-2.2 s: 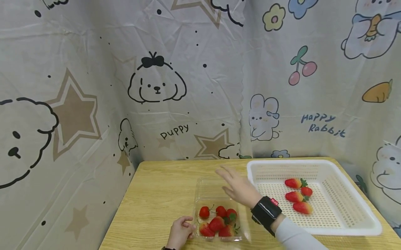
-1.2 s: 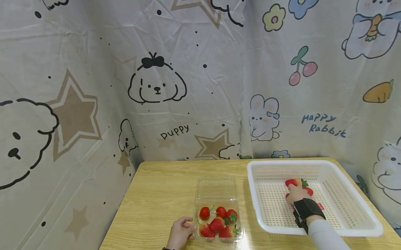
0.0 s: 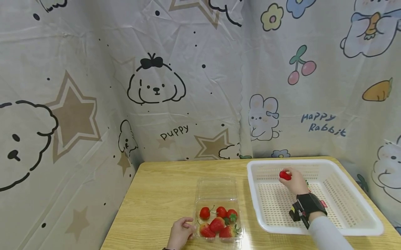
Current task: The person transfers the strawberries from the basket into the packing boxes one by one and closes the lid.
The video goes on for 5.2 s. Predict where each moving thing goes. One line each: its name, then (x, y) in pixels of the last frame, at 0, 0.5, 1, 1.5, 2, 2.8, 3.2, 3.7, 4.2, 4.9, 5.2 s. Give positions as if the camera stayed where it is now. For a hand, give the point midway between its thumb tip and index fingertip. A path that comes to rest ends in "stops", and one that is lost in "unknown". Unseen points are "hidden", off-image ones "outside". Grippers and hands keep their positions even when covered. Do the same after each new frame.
red strawberry: (286, 175) (259, 156) (221, 180) (212, 207) (211, 216) stops
red strawberry: (294, 183) (294, 183) (294, 183) (294, 183) (294, 183) (294, 183) (294, 183) (294, 183) (290, 182) (287, 185) (286, 187)
right hand: (274, 173) (248, 156) (212, 179) (203, 205) (205, 214) (203, 210) (216, 171) (266, 157) (283, 176) (280, 183) (280, 185)

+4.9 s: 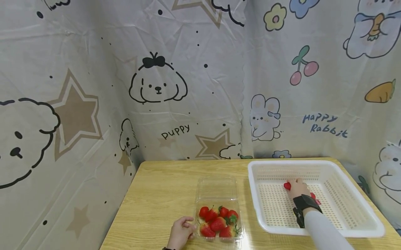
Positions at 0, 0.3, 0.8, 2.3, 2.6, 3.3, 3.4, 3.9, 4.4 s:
red strawberry: (288, 185) (287, 188) (285, 188) (214, 197) (219, 210) (219, 216) (220, 216) (224, 217) (224, 217)
right hand: (281, 183) (281, 185) (278, 186) (207, 195) (212, 209) (215, 215) (213, 212) (226, 168) (271, 158)

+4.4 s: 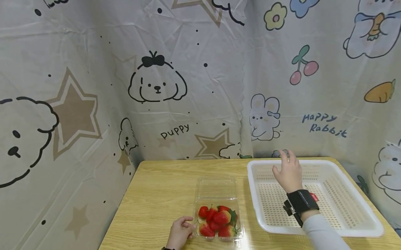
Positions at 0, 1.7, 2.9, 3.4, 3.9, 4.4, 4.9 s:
round red fruit with thin stem: hidden (301, 186) (210, 190) (205, 219) (206, 223) (208, 217) (211, 222)
right hand: (270, 158) (292, 184) (202, 189) (197, 218) (199, 223) (200, 213) (217, 168)

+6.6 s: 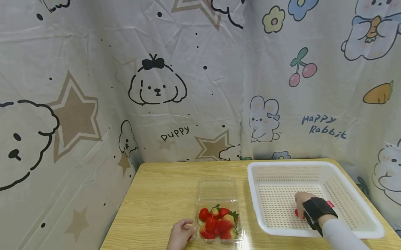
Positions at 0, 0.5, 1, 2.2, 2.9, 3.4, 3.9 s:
red strawberry: (299, 212) hidden hidden (207, 215) (201, 225) (201, 222) (201, 221)

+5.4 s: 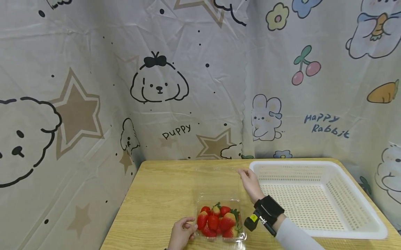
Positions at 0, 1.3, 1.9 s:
clear plastic box with hinged lid: (219, 209) (219, 219) (219, 220)
right hand: (233, 168) (238, 224) (237, 225)

